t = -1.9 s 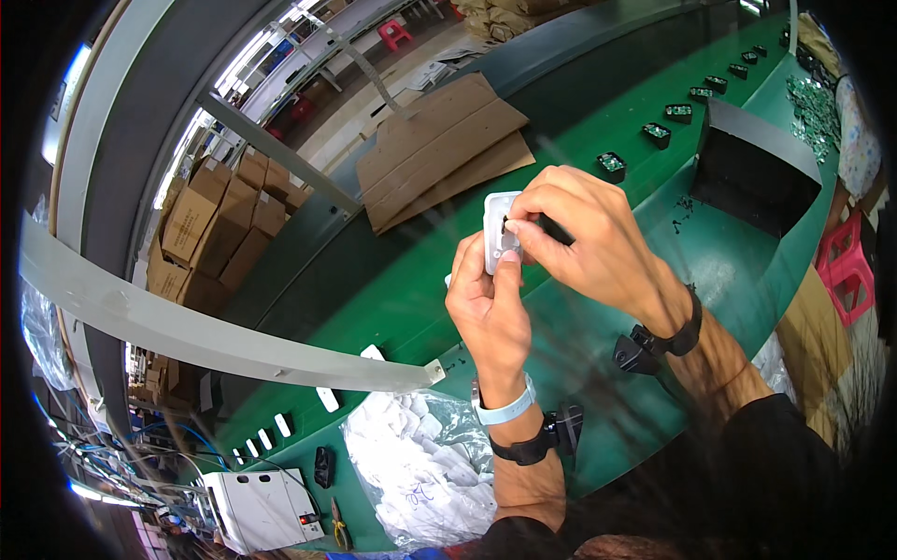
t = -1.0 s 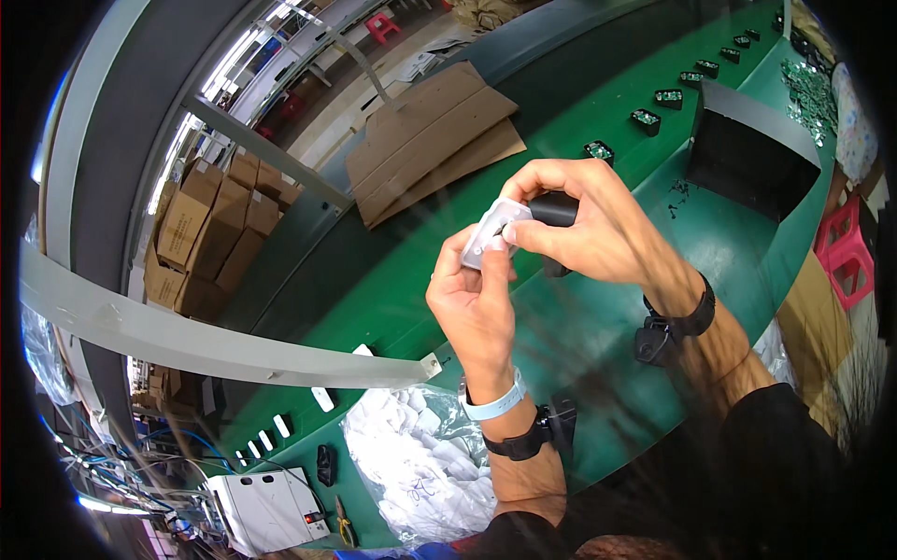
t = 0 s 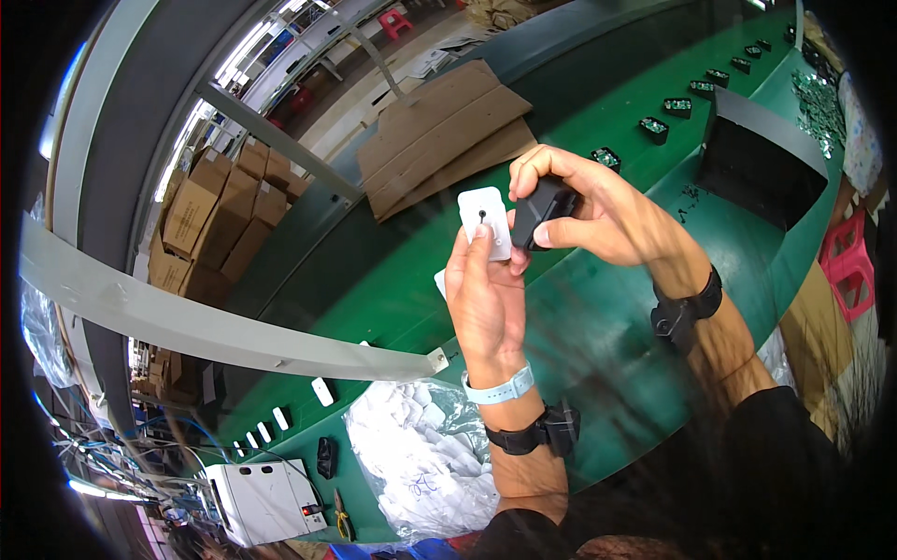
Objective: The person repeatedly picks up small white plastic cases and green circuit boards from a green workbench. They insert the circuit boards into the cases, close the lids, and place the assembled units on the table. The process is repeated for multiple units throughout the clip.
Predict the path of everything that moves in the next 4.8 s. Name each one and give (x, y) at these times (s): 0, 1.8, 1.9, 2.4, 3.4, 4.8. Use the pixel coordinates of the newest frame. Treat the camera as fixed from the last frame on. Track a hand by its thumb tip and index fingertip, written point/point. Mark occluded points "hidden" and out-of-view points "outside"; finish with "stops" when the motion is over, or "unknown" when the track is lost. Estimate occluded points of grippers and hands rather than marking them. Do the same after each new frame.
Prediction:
white plastic lid: (484, 223) (517, 208) (510, 203) (496, 204) (497, 221) (577, 265)
black case with circuit board: (542, 213) (539, 209) (533, 205) (517, 196) (490, 202) hidden
left hand: (478, 227)/(490, 209) (526, 229)/(514, 200) (525, 226)/(501, 197) (524, 230)/(489, 200) (489, 234)/(461, 218) (432, 411)/(398, 398)
right hand: (543, 237)/(524, 191) (529, 200)/(527, 183) (524, 202)/(523, 178) (528, 209)/(508, 164) (508, 235)/(483, 198) (558, 189)/(564, 177)

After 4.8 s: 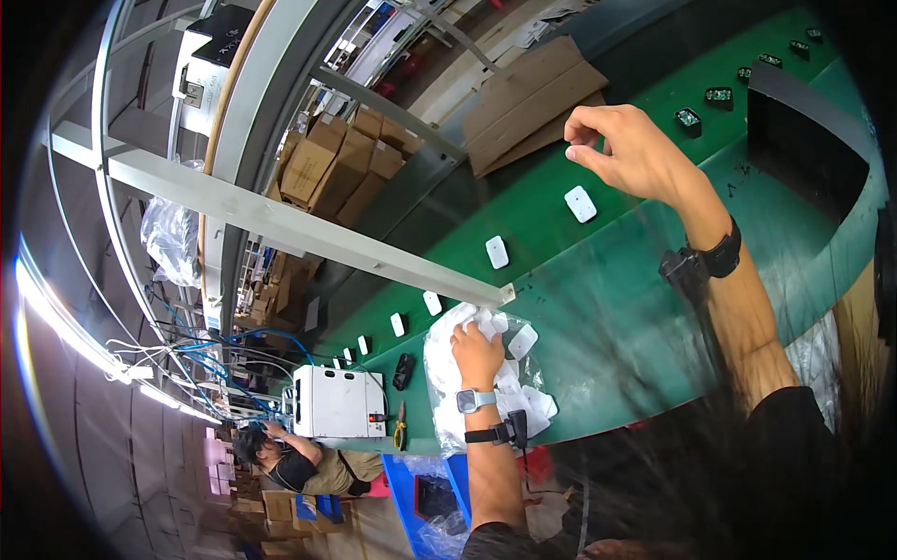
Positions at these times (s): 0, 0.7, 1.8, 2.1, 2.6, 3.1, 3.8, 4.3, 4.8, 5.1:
white plastic lid: (521, 342) (521, 342) (550, 327) (553, 321) (561, 211) (538, 166) (570, 164) (571, 167) (565, 161) (580, 159)
left hand: (499, 339)/(473, 322) (495, 334)/(452, 320) (562, 340)/(544, 318) (564, 334)/(552, 308) (588, 212)/(532, 176) (548, 159)/(518, 135) (574, 166)/(545, 131) (579, 165)/(572, 152) (566, 150)/(573, 151) (579, 150)/(559, 125)
right hand: (578, 152)/(585, 143) (576, 153)/(584, 145) (595, 140)/(602, 132) (625, 114)/(632, 108) (686, 101)/(683, 96) (702, 180)/(700, 177) (714, 179)/(714, 173) (591, 153)/(583, 139) (586, 143)/(580, 134) (597, 138)/(593, 119)

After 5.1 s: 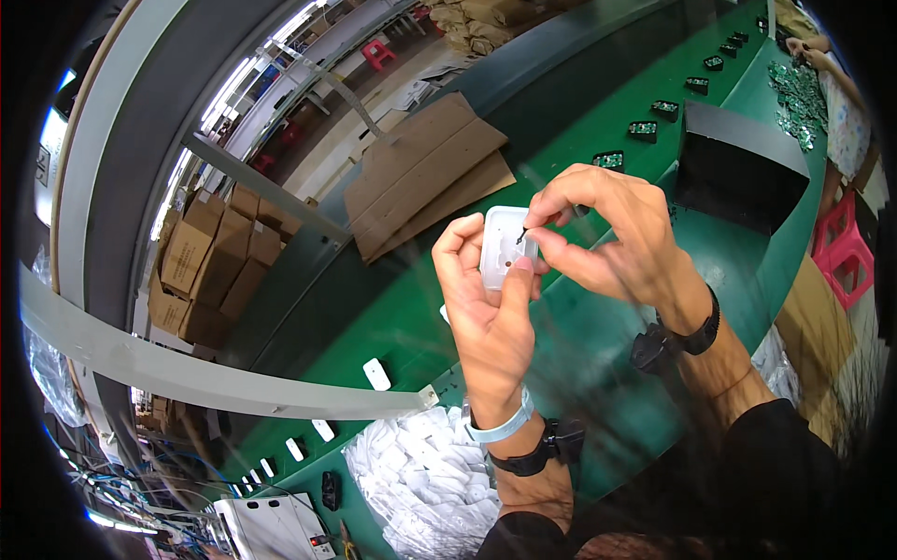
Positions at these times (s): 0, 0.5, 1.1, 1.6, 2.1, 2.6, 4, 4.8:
white plastic lid: (507, 248) (505, 240) (512, 238) (517, 229) (522, 231) (505, 237) (535, 206) (517, 216)
small black button piece: (523, 234) (528, 236) (516, 238) (525, 224) (528, 231) (505, 231) (533, 197) hidden
left hand: (519, 246)/(487, 212) (517, 250)/(479, 209) (495, 248)/(495, 219) (505, 242)/(505, 216) (515, 241)/(513, 218) (489, 238)/(502, 218) (477, 249)/(450, 212) (502, 244)/(467, 208)
right hand: (544, 227)/(546, 206) (547, 225)/(554, 192) (537, 228)/(549, 200) (543, 220)/(561, 193) (545, 229)/(541, 178) (522, 266)/(485, 199) (545, 229)/(505, 167) (532, 253)/(501, 192)

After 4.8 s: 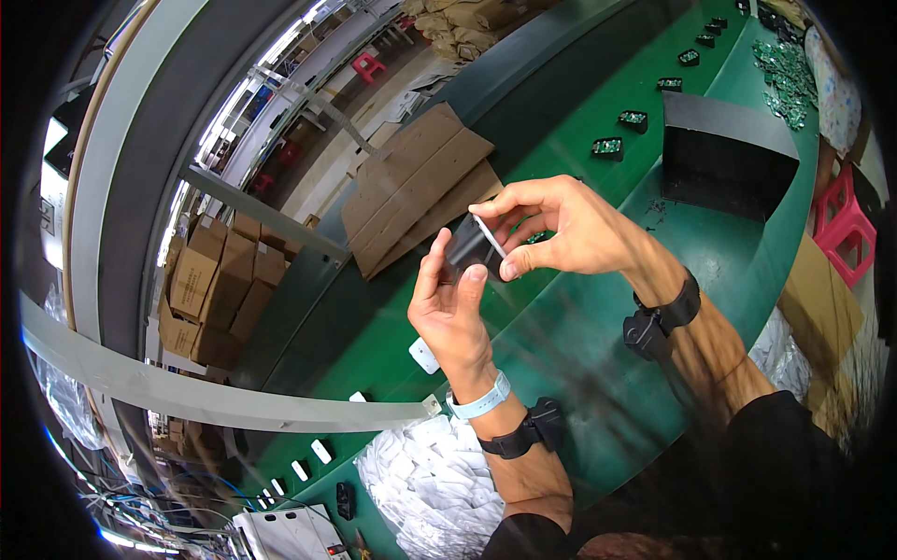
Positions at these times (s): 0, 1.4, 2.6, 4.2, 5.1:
white plastic lid: (491, 238) (494, 218) (452, 309) (423, 341) (423, 341)
black case with circuit board: (471, 248) (463, 220) hidden hidden hidden
white plastic lid: hidden hidden hidden (471, 421) (445, 365)
left hand: (479, 265)/(446, 232) (481, 246)/(448, 210) (448, 312)/(432, 309) (481, 432)/(456, 418) (463, 320)/(460, 315)
right hand: (505, 274)/(473, 217) (503, 250)/(482, 198) (596, 157)/(600, 153) (587, 255)/(585, 251) (480, 316)/(481, 311)

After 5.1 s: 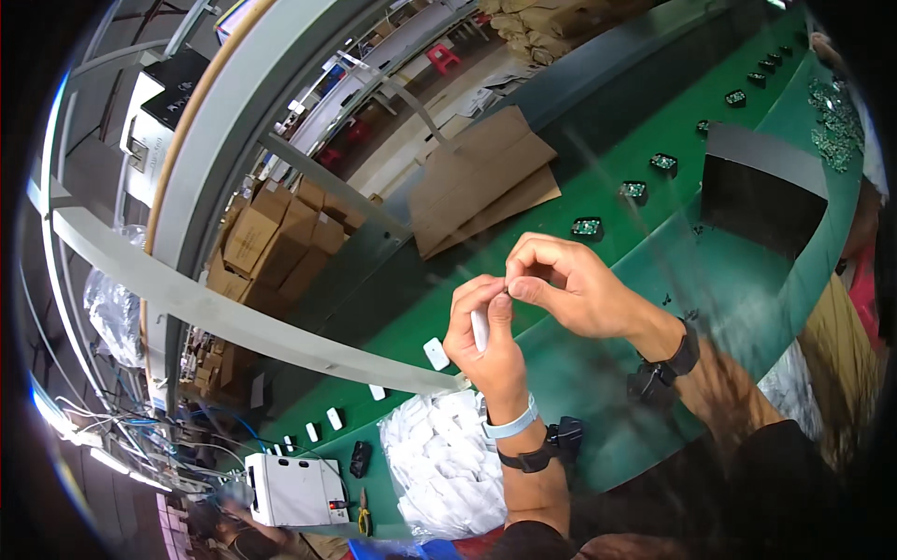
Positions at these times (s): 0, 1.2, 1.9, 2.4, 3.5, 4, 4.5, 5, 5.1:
white plastic lid: (479, 326) (492, 278) (528, 258) (533, 252) (549, 236) (545, 237) (548, 241) (530, 256) (529, 256)
black case with circuit board: hidden hidden hidden hidden hidden (522, 281) (509, 267) stops
small black button piece: (506, 288) (512, 304) (525, 259) (528, 249) (545, 231) (541, 232) (544, 235) hidden hidden
left hand: (501, 291)/(499, 286) (448, 275)/(478, 277) (488, 266)/(519, 244) (493, 264)/(529, 239) (506, 261)/(531, 250) (525, 284)/(514, 273) (495, 271)/(484, 244) (517, 272)/(488, 249) (520, 272)/(491, 249)
right hand: (515, 287)/(517, 284) (525, 304)/(520, 293) (540, 261)/(544, 250) (544, 248)/(545, 238) (557, 254)/(533, 201) (554, 253)/(527, 200) (560, 246)/(525, 203) (535, 279)/(516, 234) (536, 285)/(516, 239)

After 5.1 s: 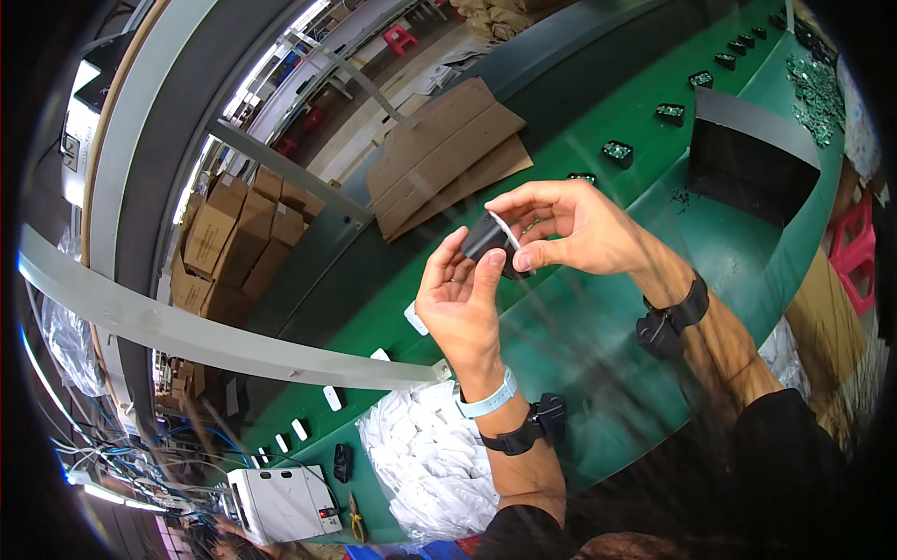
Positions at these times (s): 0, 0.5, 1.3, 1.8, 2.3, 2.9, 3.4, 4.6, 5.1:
white plastic lid: (505, 234) (501, 220) (471, 287) (460, 301) stops
black case with circuit board: (532, 222) (532, 222) (532, 222) (527, 242) (528, 250) (508, 245) (498, 246) (537, 258) (563, 315)
left hand: (497, 252)/(461, 228) (481, 239)/(464, 218) (463, 287)/(455, 286) (548, 256)/(526, 231) (537, 253)/(522, 252) (487, 234)/(477, 226) (478, 237)/(476, 221) (541, 248)/(545, 228) (535, 344)/(511, 330)
right hand: (518, 265)/(490, 214) (511, 251)/(502, 218) (561, 170)/(558, 162) (622, 137)/(617, 129) (699, 241)/(697, 237) (695, 218)/(693, 212) (683, 204)/(683, 202) (536, 209)/(536, 204) (552, 216)/(553, 207)

